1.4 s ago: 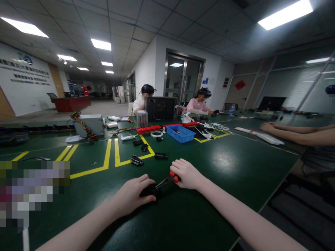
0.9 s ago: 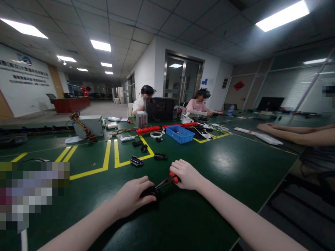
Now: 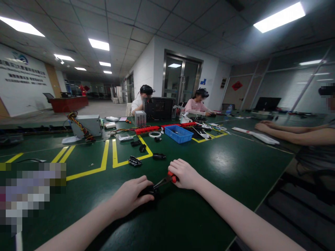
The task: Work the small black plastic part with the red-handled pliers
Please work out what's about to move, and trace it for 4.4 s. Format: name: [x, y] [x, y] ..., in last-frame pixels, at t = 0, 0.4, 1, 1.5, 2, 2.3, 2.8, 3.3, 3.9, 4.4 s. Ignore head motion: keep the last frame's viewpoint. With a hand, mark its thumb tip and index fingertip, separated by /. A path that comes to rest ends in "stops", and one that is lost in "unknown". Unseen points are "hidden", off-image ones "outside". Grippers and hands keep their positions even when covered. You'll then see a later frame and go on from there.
left hand: [153, 195]/[156, 187] [153, 195]/[155, 188] [153, 195]/[155, 187] [153, 197]/[156, 187] [153, 194]/[155, 184] [151, 190]/[152, 181] [150, 189]/[149, 181] [151, 191]/[151, 184] [152, 198]/[153, 187] [152, 199]/[151, 191]
right hand: [174, 178]/[172, 175] [174, 178]/[172, 174] [174, 178]/[172, 175] [173, 177]/[172, 174] [166, 183]/[169, 177] [161, 184]/[168, 177] [162, 183]/[167, 178] [165, 182]/[168, 179] [169, 182]/[169, 177] [169, 178]/[169, 173]

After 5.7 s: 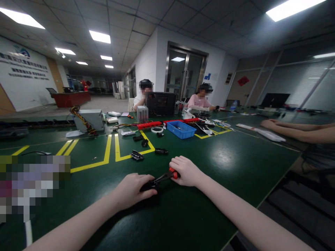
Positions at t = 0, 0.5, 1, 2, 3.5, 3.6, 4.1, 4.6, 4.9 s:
left hand: [155, 191]/[156, 183] [154, 191]/[158, 179] [154, 189]/[158, 179] [154, 189]/[159, 177] [155, 190]/[162, 183] [154, 189]/[162, 183] [149, 186]/[160, 182] [154, 193]/[159, 173] [155, 197]/[158, 181]
right hand: [172, 176]/[173, 172] [172, 176]/[173, 172] [172, 176]/[173, 171] [173, 176]/[174, 171] [169, 173]/[172, 165] stops

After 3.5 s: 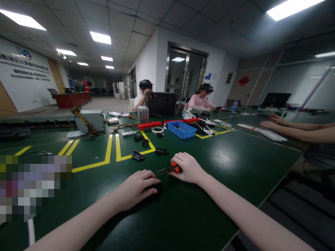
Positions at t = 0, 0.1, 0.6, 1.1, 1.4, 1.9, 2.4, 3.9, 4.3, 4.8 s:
red-handled pliers: [171, 169] [171, 169] [170, 173] [171, 171] [171, 172] [169, 174] stops
left hand: [156, 189]/[162, 182] [155, 189]/[163, 183] [150, 186]/[161, 182] [155, 193]/[160, 173] [156, 196]/[159, 180] [155, 195]/[160, 172] [156, 194]/[159, 170] [156, 193]/[160, 172] [155, 194]/[162, 169] [157, 193]/[161, 174]
right hand: [169, 172]/[172, 165] [169, 173]/[172, 165] [168, 180]/[171, 168] [168, 179]/[171, 167] [168, 178]/[172, 167] [167, 179]/[171, 168] [166, 181]/[171, 171] [169, 179]/[173, 173] stops

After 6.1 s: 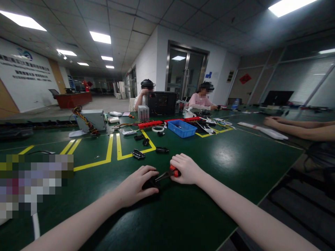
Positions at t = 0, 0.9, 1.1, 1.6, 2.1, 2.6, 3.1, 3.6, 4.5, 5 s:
left hand: [157, 191]/[162, 174] [155, 192]/[161, 178] [156, 191]/[160, 179] [156, 191]/[159, 180] [157, 190]/[160, 179] [157, 191]/[160, 180] [157, 193]/[161, 181] stops
right hand: [171, 175]/[174, 169] [171, 177]/[174, 171] [172, 176]/[174, 170] [175, 170]/[173, 168] [175, 169]/[173, 167] [175, 170]/[174, 167] [174, 170]/[173, 166] stops

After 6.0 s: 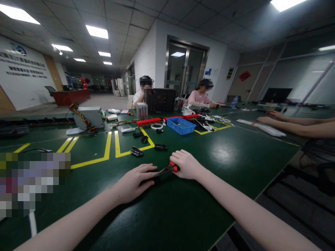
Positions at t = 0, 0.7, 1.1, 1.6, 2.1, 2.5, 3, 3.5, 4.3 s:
small black plastic part: [151, 180] [151, 179] [150, 180] [150, 180] [149, 178] [149, 177] [149, 177] [150, 174] [149, 173]
left hand: [152, 182]/[161, 174] [153, 182]/[161, 175] [153, 182]/[159, 171] [153, 184]/[155, 177] [154, 182]/[153, 175] [154, 181]/[152, 175] [155, 181]/[154, 175] [153, 179]/[155, 171] [153, 176]/[154, 170]
right hand: [173, 168]/[174, 165] [174, 169]/[174, 165] [174, 168]/[174, 165] [173, 169]/[174, 165] [170, 170]/[174, 165] [167, 173]/[171, 165] [169, 171]/[170, 164] [169, 171]/[172, 166] [171, 169]/[174, 165]

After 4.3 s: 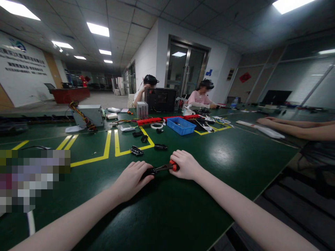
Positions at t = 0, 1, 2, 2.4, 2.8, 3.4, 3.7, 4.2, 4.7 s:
left hand: [153, 176]/[154, 170] [153, 178]/[154, 172] [153, 177]/[159, 168] [152, 178]/[156, 162] [152, 179]/[156, 166] [152, 177]/[158, 160] [152, 178]/[159, 160] [152, 180]/[160, 163] [152, 180]/[159, 165]

